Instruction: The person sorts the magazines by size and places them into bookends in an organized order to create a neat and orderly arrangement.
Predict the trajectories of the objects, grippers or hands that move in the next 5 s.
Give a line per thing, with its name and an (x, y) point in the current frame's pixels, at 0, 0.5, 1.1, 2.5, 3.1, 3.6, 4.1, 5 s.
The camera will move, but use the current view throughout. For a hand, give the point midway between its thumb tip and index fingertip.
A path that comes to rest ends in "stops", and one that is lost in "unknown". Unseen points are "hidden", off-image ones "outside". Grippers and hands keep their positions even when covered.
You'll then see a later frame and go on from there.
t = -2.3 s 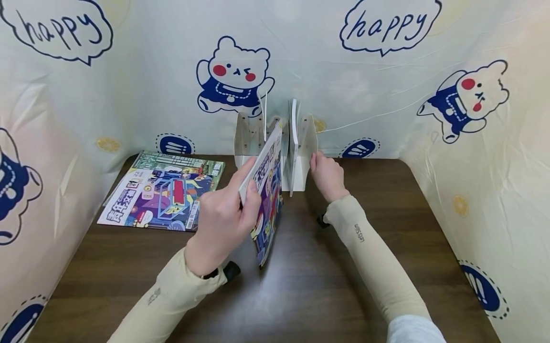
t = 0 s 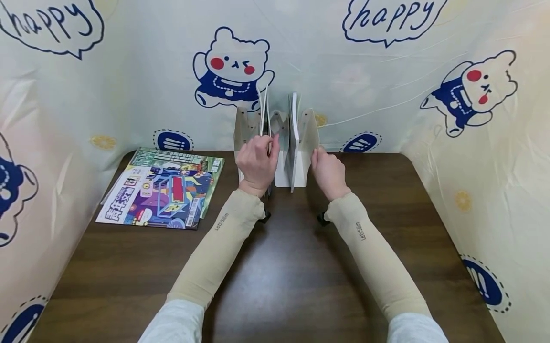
left hand: (264, 137) (258, 142) (257, 147) (174, 185) (116, 204) (94, 213) (94, 215) (98, 210)

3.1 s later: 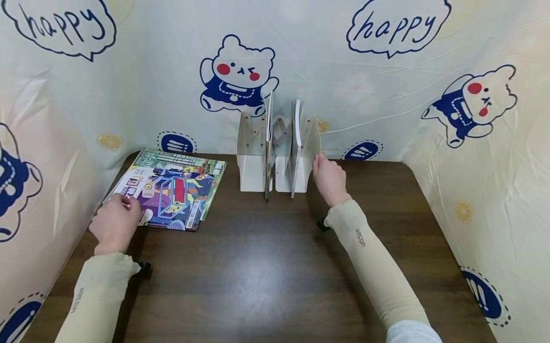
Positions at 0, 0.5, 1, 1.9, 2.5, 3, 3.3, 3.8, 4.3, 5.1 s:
purple cartoon-cover magazine: (157, 197) (157, 197) (157, 197) (157, 196) (157, 195) (152, 190) (155, 185) (155, 181) (162, 187) (197, 208)
left hand: (118, 203) (97, 212) (96, 214) (101, 209) (96, 195) (93, 183) (96, 175) (104, 159) (117, 163) (160, 188)

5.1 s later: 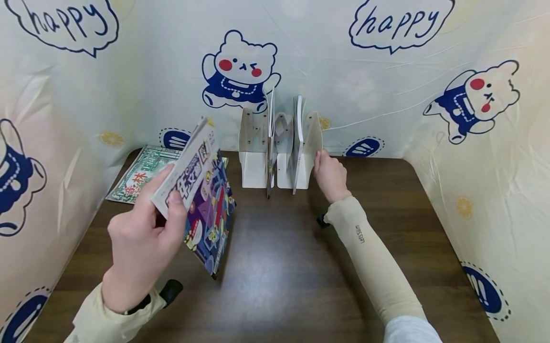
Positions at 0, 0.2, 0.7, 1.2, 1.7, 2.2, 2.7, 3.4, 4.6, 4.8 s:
purple cartoon-cover magazine: (205, 200) (221, 202) (258, 197) (279, 173) (283, 146) (281, 140) (285, 135) (274, 133) (273, 136) (273, 138)
left hand: (165, 183) (184, 189) (234, 186) (262, 162) (268, 139) (270, 134) (270, 137) (268, 138) (267, 143) (267, 146)

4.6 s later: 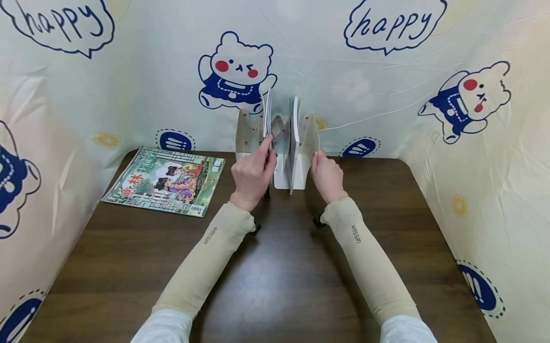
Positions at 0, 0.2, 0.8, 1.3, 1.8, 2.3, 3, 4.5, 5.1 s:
left hand: (263, 144) (263, 146) (254, 163) (229, 175) (196, 182) (156, 186) (108, 196) (119, 188) (121, 184)

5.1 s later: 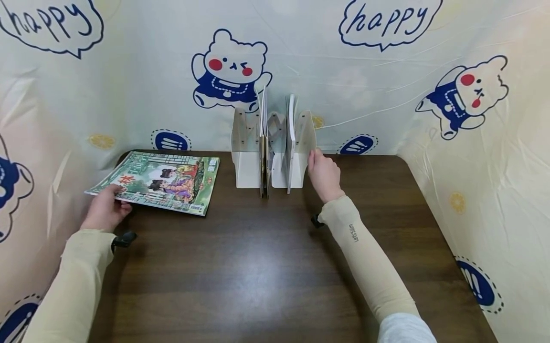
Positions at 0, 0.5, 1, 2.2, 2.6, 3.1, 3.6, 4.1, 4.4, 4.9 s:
green illustrated magazine: (157, 182) (156, 179) (162, 168) (186, 179) (194, 188) (206, 194) (219, 193) (234, 183) (238, 178) (240, 170)
left hand: (115, 186) (113, 169) (126, 158) (161, 173) (170, 185) (181, 187) (197, 188) (213, 179) (219, 173) (223, 166)

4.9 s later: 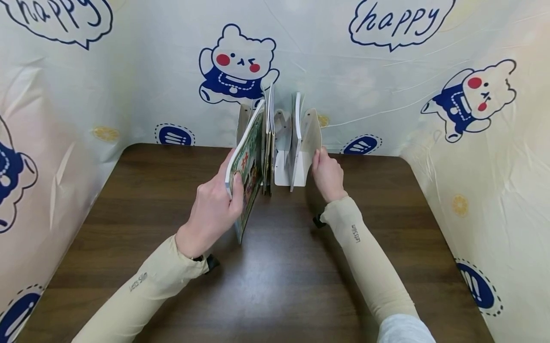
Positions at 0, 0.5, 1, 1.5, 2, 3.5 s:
green illustrated magazine: (249, 167) (248, 157) (242, 143) (242, 135) (237, 130) (238, 133)
left hand: (230, 163) (230, 153) (228, 141) (228, 130) (224, 125) (227, 134)

